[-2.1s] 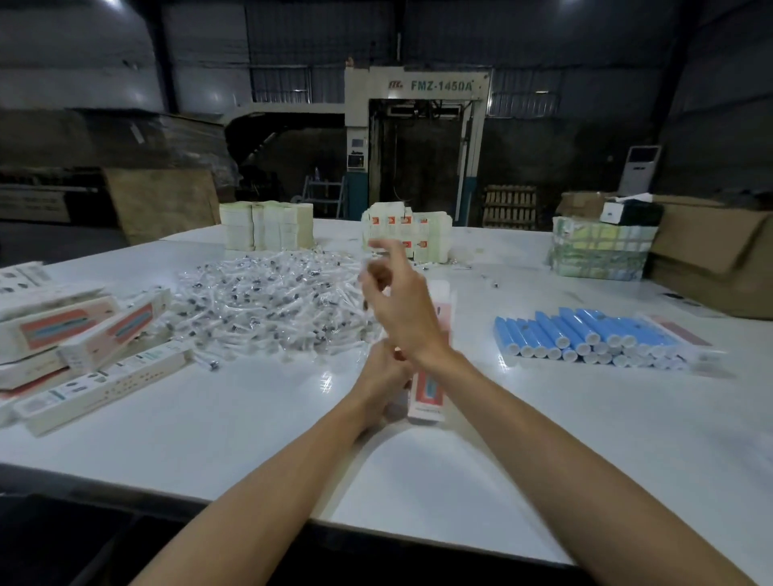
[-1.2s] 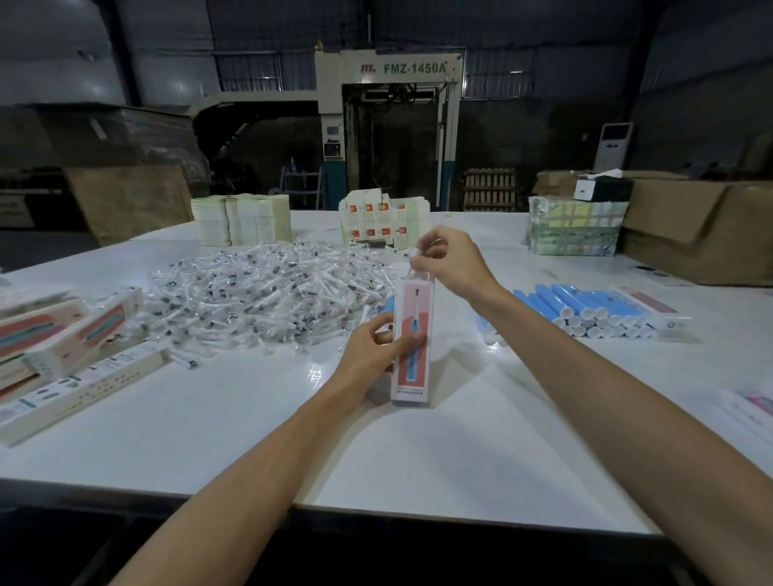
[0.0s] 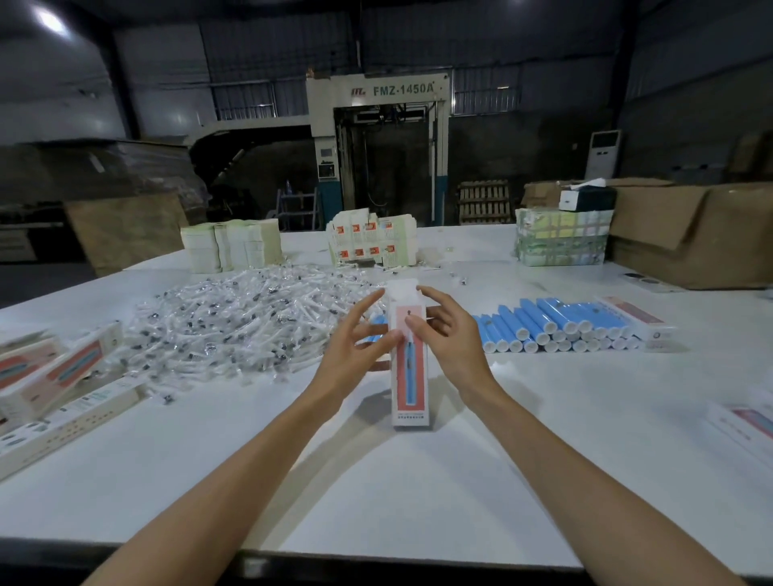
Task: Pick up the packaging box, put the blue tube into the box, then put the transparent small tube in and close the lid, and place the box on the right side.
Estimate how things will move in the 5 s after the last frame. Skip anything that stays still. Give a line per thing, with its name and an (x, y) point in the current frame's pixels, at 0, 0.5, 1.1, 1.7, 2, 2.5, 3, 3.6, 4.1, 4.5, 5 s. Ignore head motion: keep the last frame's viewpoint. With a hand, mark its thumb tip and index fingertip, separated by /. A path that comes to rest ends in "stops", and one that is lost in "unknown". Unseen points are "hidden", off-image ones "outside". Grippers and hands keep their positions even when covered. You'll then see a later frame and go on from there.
white and pink packaging box: (409, 364) (408, 373) (407, 388) (404, 385) (405, 387) (404, 393) (398, 396) (395, 398) (393, 389) (398, 357) (510, 341)
left hand: (399, 326)/(381, 288) (399, 331)/(395, 308) (404, 338)/(402, 313) (403, 337)/(400, 315) (410, 343)/(392, 308) (408, 348)/(402, 311) (407, 348)/(404, 318) (409, 350)/(411, 317) (398, 344)/(399, 320) (390, 339)/(370, 320) (429, 386)/(430, 359)
right hand: (412, 313)/(419, 287) (409, 319)/(407, 312) (429, 307)/(422, 306) (420, 303)/(414, 316) (422, 308)/(418, 321) (426, 318)/(419, 322) (425, 321)/(419, 322) (432, 334)/(423, 335) (418, 331)/(407, 326) (379, 354)/(400, 315) (496, 349)/(504, 321)

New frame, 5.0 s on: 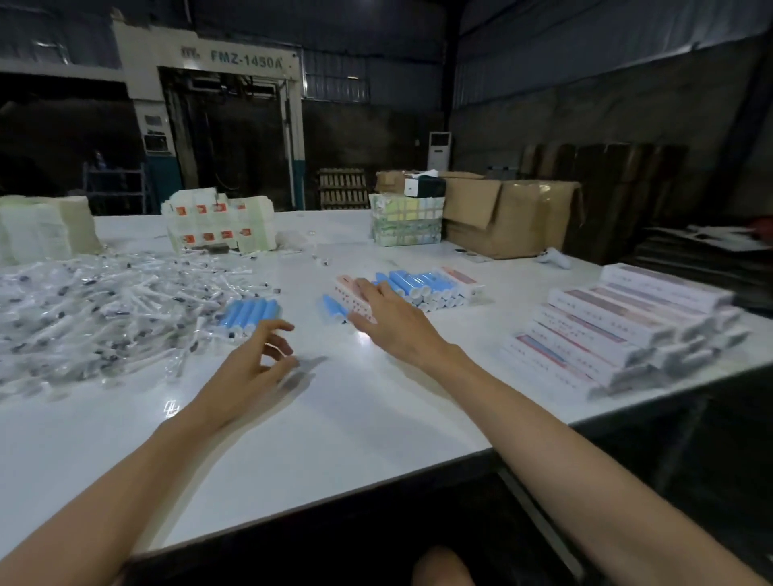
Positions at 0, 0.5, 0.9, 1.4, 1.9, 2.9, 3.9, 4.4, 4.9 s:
white and pink packaging box: (361, 302) (600, 259) (641, 288) (664, 288) hidden hidden hidden hidden hidden
white and pink packaging box: outside outside outside outside outside outside (187, 352) (194, 353) (218, 356)
blue tube: (268, 317) (268, 317) (268, 317) (268, 317) (268, 317) (268, 317) (268, 317) (273, 311) (282, 220)
left hand: (294, 358)/(293, 332) (282, 359)/(293, 339) (274, 365)/(292, 351) (277, 363)/(295, 354) (266, 361)/(278, 360) outside (198, 321)/(197, 323) (209, 321)/(206, 320) (237, 316)/(233, 306)
right hand: (352, 314)/(358, 289) (582, 262)/(588, 239) (617, 290)/(624, 267) (536, 259)/(536, 250) (292, 311)/(304, 331) (275, 335)/(282, 355) (274, 309)/(278, 313) (278, 323)/(284, 322) (285, 217)/(275, 221)

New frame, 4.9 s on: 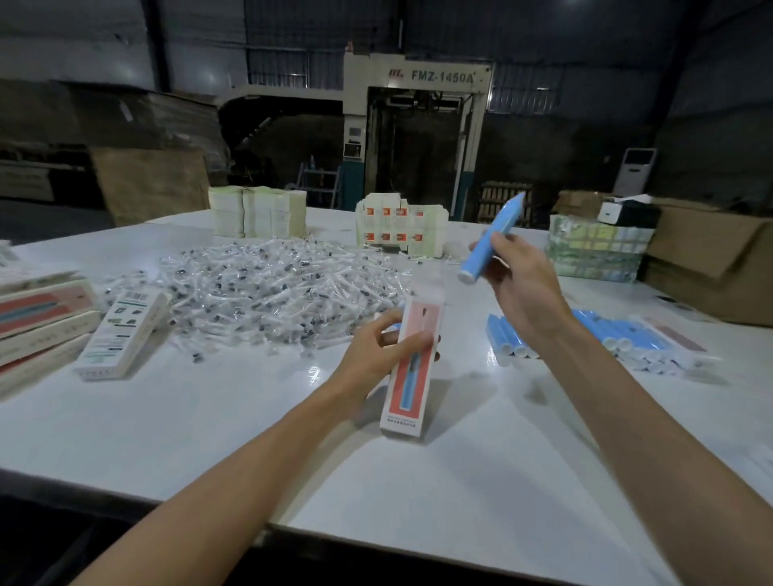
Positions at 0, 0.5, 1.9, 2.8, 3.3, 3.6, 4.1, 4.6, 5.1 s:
white and pink packaging box: (412, 367) (412, 372) (412, 388) (415, 368) (412, 367) (414, 368) (450, 361) (447, 382) (445, 382)
blue tube: (492, 238) (461, 263) hidden hidden hidden hidden hidden hidden hidden
left hand: (426, 327)/(421, 315) (429, 334)/(423, 321) (407, 361)/(414, 361) (433, 329)/(418, 311) (429, 334)/(392, 284) (426, 330)/(397, 288) (456, 307)/(448, 287) (451, 333)/(445, 314) (448, 329)/(444, 310)
right hand: (493, 235)/(481, 238) (451, 265)/(486, 219) (336, 345)/(328, 345) (445, 255)/(452, 238) (429, 287)/(421, 272) (428, 325)/(433, 300) (471, 305)/(469, 297) (477, 306)/(476, 309) (478, 306)/(467, 311)

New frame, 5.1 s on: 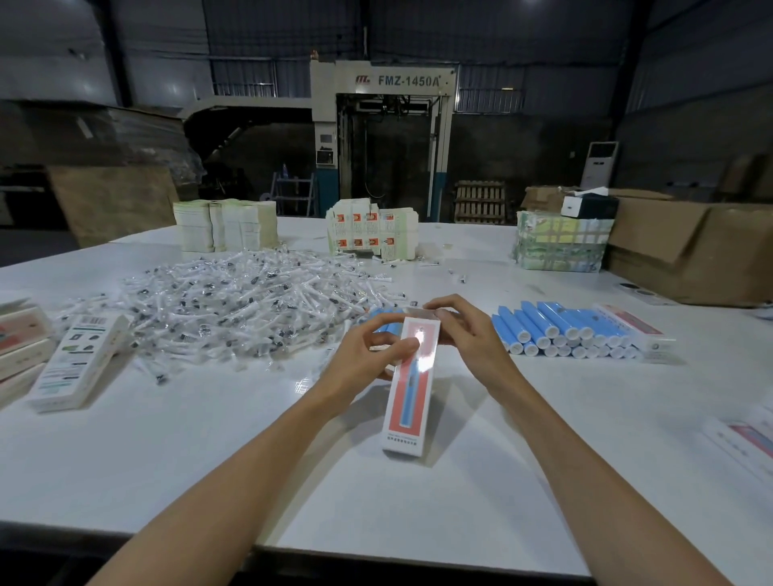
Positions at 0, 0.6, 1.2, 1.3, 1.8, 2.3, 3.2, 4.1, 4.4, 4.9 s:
white and pink packaging box: (411, 384) (417, 385) (417, 389) (418, 392) (413, 382) (421, 360) outside outside outside hidden
left hand: (411, 332)/(407, 313) (423, 339)/(409, 298) (421, 342)/(415, 309) (423, 347)/(418, 312) (410, 333)/(402, 310) (402, 332)/(375, 323) (413, 368)/(427, 353) (405, 372)/(422, 371) (401, 374)/(415, 374) (223, 342)/(199, 320)
right hand: (439, 307)/(429, 313) (435, 318)/(431, 317) (433, 321)/(428, 325) (435, 324)/(429, 327) (426, 326)/(414, 317) (396, 339)/(412, 300) outside (626, 328)/(620, 343) (461, 342)/(462, 354) (450, 362)/(448, 372)

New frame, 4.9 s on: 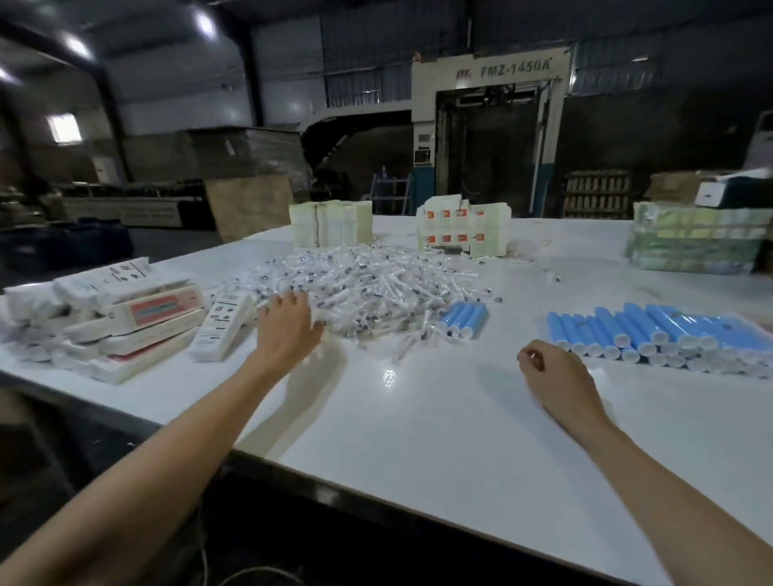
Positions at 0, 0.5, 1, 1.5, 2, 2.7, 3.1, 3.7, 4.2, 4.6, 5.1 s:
white and pink packaging box: (222, 325) (232, 314) (401, 286) (407, 309) (417, 318) (448, 333) (446, 339) (446, 355) (419, 330) (423, 334) (436, 335)
blue tube: (475, 320) (475, 320) (475, 320) (470, 315) (492, 315) (512, 232) (509, 246) hidden hidden hidden hidden
left hand: (319, 320)/(302, 301) (243, 323)/(208, 324) (415, 317)/(404, 300) (446, 335)/(439, 314) (444, 322)/(456, 330) (472, 345)/(472, 338) (470, 348)/(471, 340) (479, 368)/(479, 352) (460, 355)/(465, 329) (462, 349)/(464, 329) (465, 351)/(458, 326)
right hand: (528, 357)/(524, 367) (523, 358)/(520, 370) (512, 355)/(506, 358) (470, 308)/(481, 309) (497, 334)/(510, 318) (503, 226)/(535, 210) (497, 240)/(520, 211) (507, 277)/(494, 279) unknown

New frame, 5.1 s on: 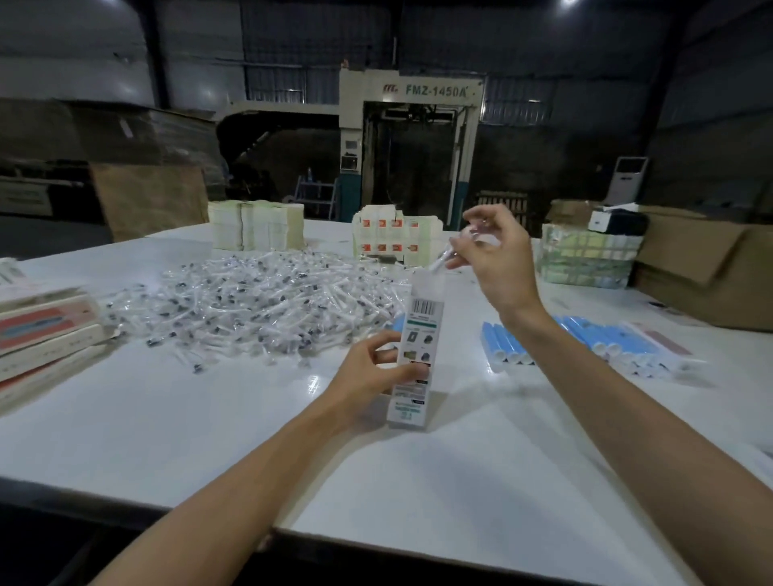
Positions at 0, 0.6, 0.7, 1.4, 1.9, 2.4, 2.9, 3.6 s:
white and pink packaging box: (415, 359) (418, 360) (415, 359) (445, 364) (459, 364) (433, 382) (443, 396) (449, 392)
small transparent tube: (449, 251) (440, 269) hidden hidden hidden hidden hidden hidden
left hand: (423, 368)/(414, 341) (426, 369)/(418, 341) (426, 369)/(418, 341) (435, 341)/(410, 297) (456, 322)/(455, 286) (437, 333)/(438, 311) (454, 342)/(451, 320) (456, 345)/(445, 310)
right hand: (455, 238)/(468, 222) (428, 267)/(442, 263) (419, 284)/(433, 281) (454, 320)/(468, 295) (472, 321)/(473, 296) (455, 331)/(450, 329) (476, 321)/(471, 323) (471, 315)/(466, 316)

